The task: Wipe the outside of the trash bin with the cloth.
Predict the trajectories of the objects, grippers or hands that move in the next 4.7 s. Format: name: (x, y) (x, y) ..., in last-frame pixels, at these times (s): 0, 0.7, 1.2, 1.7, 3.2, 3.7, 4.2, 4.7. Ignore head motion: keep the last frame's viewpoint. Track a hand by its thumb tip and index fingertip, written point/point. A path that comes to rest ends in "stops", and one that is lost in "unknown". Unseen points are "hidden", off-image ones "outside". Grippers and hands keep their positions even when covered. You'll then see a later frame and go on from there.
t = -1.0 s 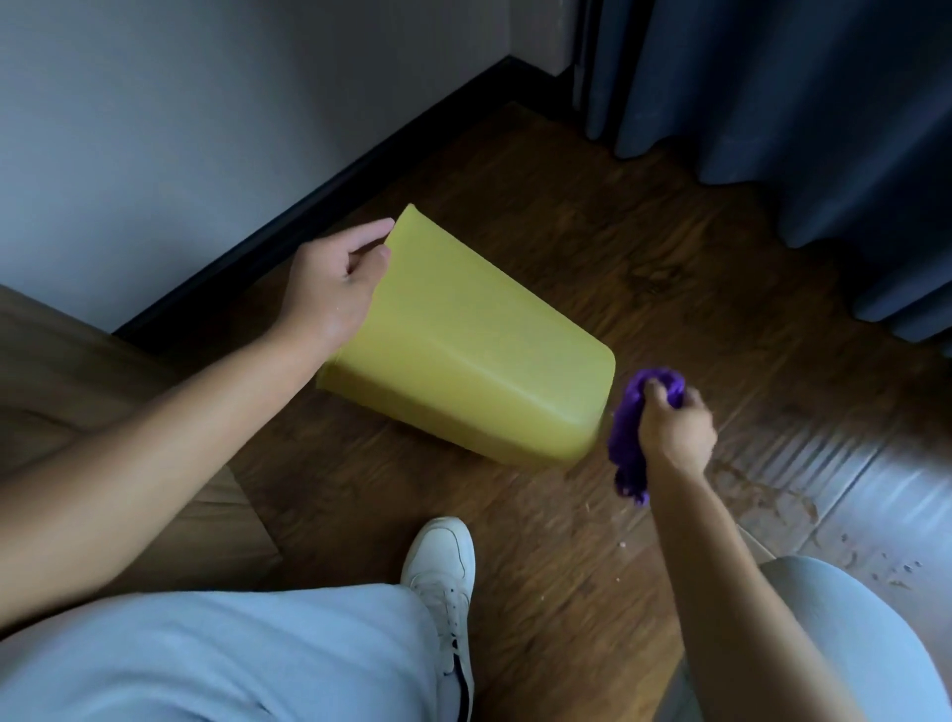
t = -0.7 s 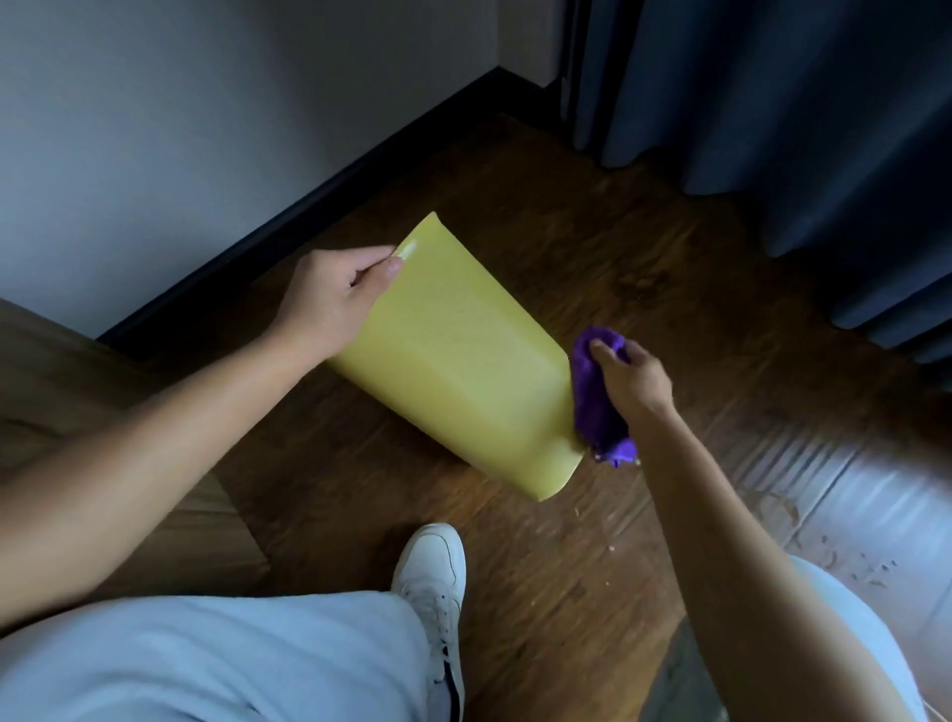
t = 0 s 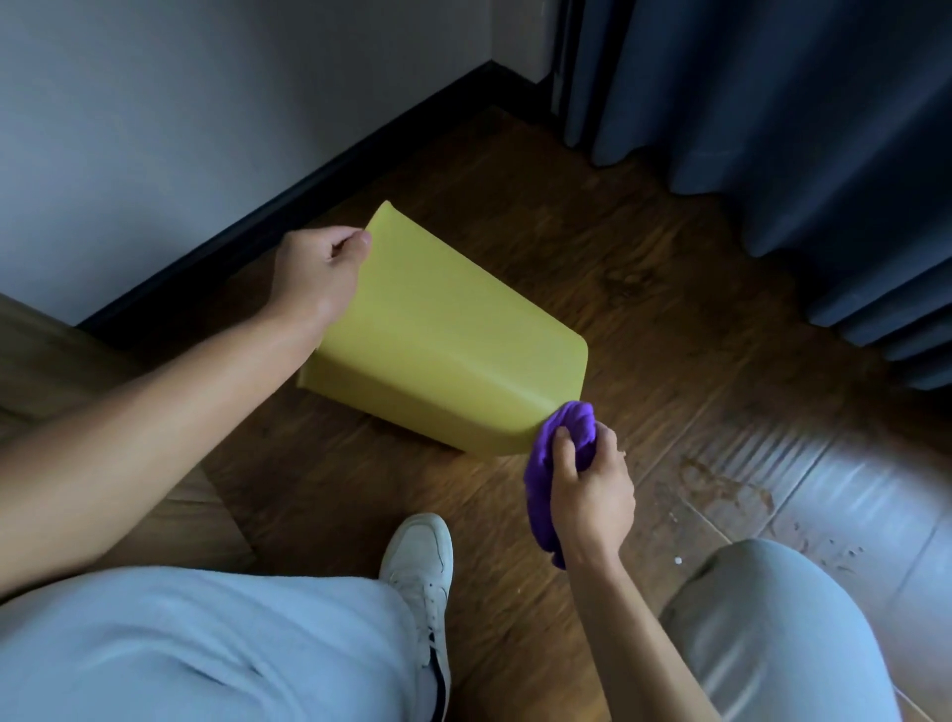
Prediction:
yellow plastic trash bin: (442, 339) (452, 315) (435, 313) (431, 315) (489, 326) (485, 337) (505, 328) (413, 269)
purple cloth: (553, 473) (608, 420) (536, 417) (556, 443) (619, 341) (630, 354) (656, 397) (545, 254)
left hand: (364, 236)/(365, 232) (408, 186)/(416, 195) (359, 196)/(361, 170) (344, 195)/(344, 170) (565, 355)/(589, 286) (377, 290)/(366, 232) (384, 291)/(380, 234) (276, 276)/(251, 229)
right hand: (571, 431)/(583, 424) (619, 370)/(643, 344) (556, 388)/(585, 375) (574, 402)/(585, 404) (595, 259)/(611, 229) (613, 265)/(616, 237) (620, 347)/(641, 283) (523, 200)/(500, 152)

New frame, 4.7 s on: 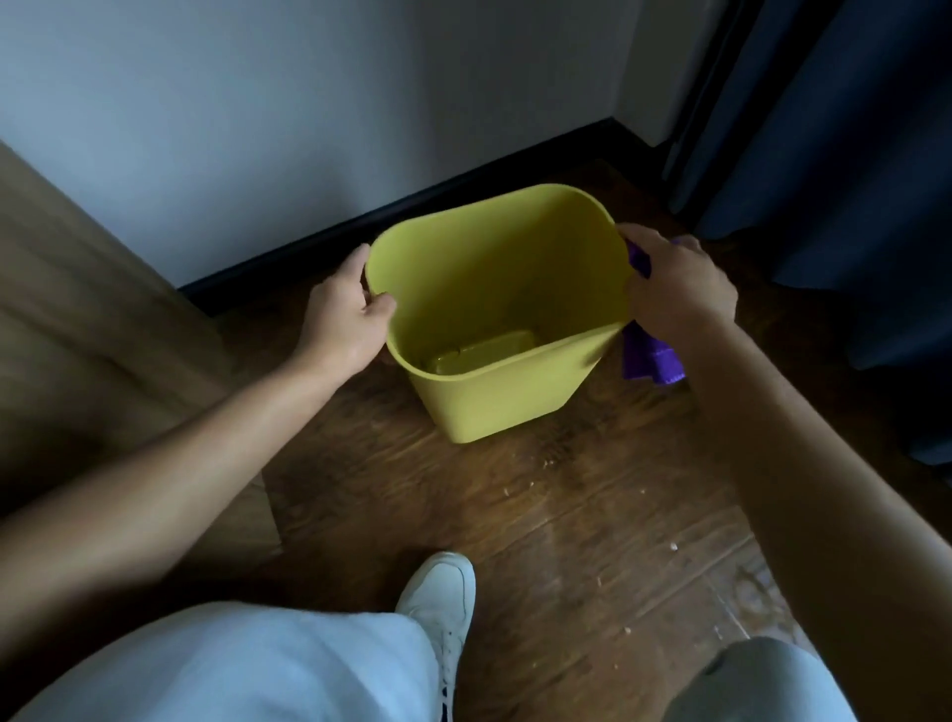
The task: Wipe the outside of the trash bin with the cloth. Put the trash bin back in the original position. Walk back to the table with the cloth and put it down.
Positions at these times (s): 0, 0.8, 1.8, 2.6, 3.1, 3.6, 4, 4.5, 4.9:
yellow plastic trash bin: (498, 308) (455, 323) (440, 319) stops
purple cloth: (649, 330) (576, 308) (639, 340) (661, 428) hidden hidden hidden hidden hidden
left hand: (380, 296)/(368, 247) (343, 332)/(309, 282) (598, 247)/(614, 276) (580, 415)/(572, 401) unknown
right hand: (639, 273)/(625, 222) (566, 274)/(557, 240) (688, 264)/(655, 260) (765, 464)/(776, 414) unknown

